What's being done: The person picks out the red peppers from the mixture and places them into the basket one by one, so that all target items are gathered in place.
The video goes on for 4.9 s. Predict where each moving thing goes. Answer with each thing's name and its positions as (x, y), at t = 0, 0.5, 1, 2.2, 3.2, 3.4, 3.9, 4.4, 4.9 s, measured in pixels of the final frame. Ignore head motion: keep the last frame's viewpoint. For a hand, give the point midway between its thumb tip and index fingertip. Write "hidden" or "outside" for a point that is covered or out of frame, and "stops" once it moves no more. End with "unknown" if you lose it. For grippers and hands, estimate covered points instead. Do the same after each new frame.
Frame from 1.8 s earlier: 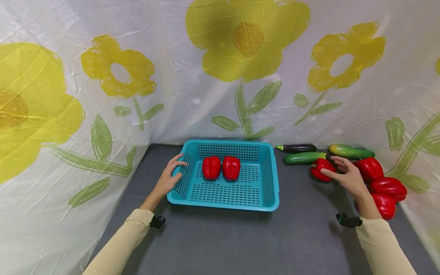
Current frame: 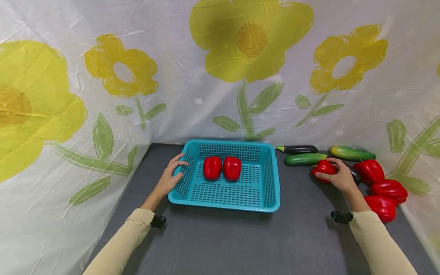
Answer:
small red bell pepper: (324, 170) (325, 171) (324, 170) (307, 162) (279, 151) (273, 150) (259, 148) (250, 151) (248, 153)
right hand: (312, 165) (315, 164) (315, 162) (300, 158) (274, 145) (269, 145) (254, 142) (245, 143) (243, 146)

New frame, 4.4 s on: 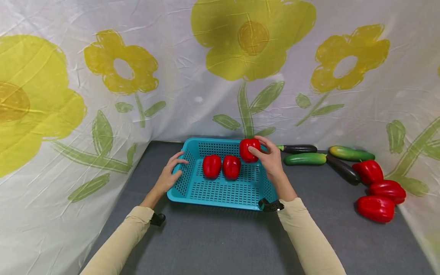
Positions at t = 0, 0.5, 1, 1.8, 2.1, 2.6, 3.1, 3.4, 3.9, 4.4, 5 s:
small red bell pepper: (250, 150) (248, 152) (248, 155) (249, 157) (249, 158) (249, 159) (249, 159) (250, 160) (249, 168) stops
right hand: (245, 142) (243, 144) (243, 146) (242, 149) (242, 149) (243, 150) (243, 151) (243, 151) (246, 144) (249, 140) (260, 140)

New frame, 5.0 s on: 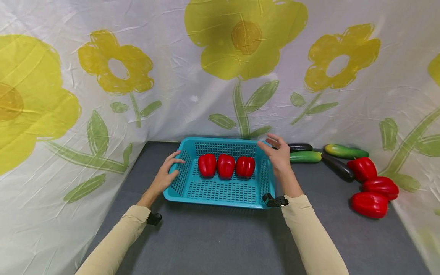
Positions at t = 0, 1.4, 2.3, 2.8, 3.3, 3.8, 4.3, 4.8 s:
right hand: (255, 139) (307, 162) (349, 175) unknown

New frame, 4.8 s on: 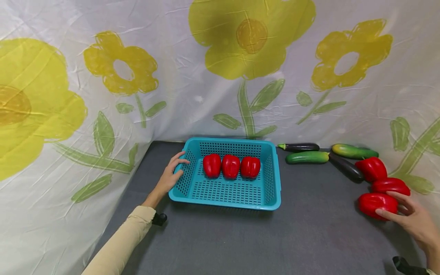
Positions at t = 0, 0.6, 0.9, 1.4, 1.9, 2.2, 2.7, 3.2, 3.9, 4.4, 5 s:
large red bell pepper: (378, 206) (374, 199) (364, 192) (346, 181) (336, 174) (330, 170) (312, 165) (298, 163) (282, 161) (266, 165) (250, 168)
right hand: (370, 196) (365, 192) (358, 185) (343, 176) (334, 168) (327, 165) (308, 160) (292, 158) (276, 157) (262, 158) (245, 162)

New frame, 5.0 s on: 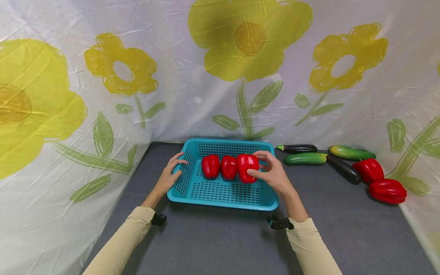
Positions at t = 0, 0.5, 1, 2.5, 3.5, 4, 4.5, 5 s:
large red bell pepper: (248, 168) (236, 169) (228, 172) (213, 174) (210, 179) (210, 182) (210, 184) (208, 188)
right hand: (243, 162) (231, 163) (221, 165) (207, 167) (204, 170) (204, 173) (204, 175) (206, 177)

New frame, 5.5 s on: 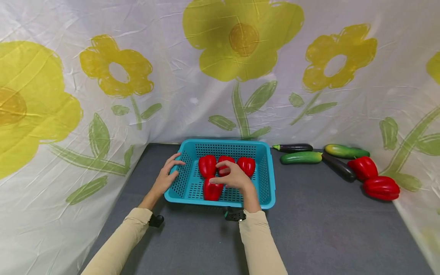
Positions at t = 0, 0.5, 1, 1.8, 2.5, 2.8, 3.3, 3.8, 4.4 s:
right hand: (208, 172) (217, 168) (227, 165) (238, 161) (264, 164) (278, 168) (310, 174) (332, 180) (356, 179)

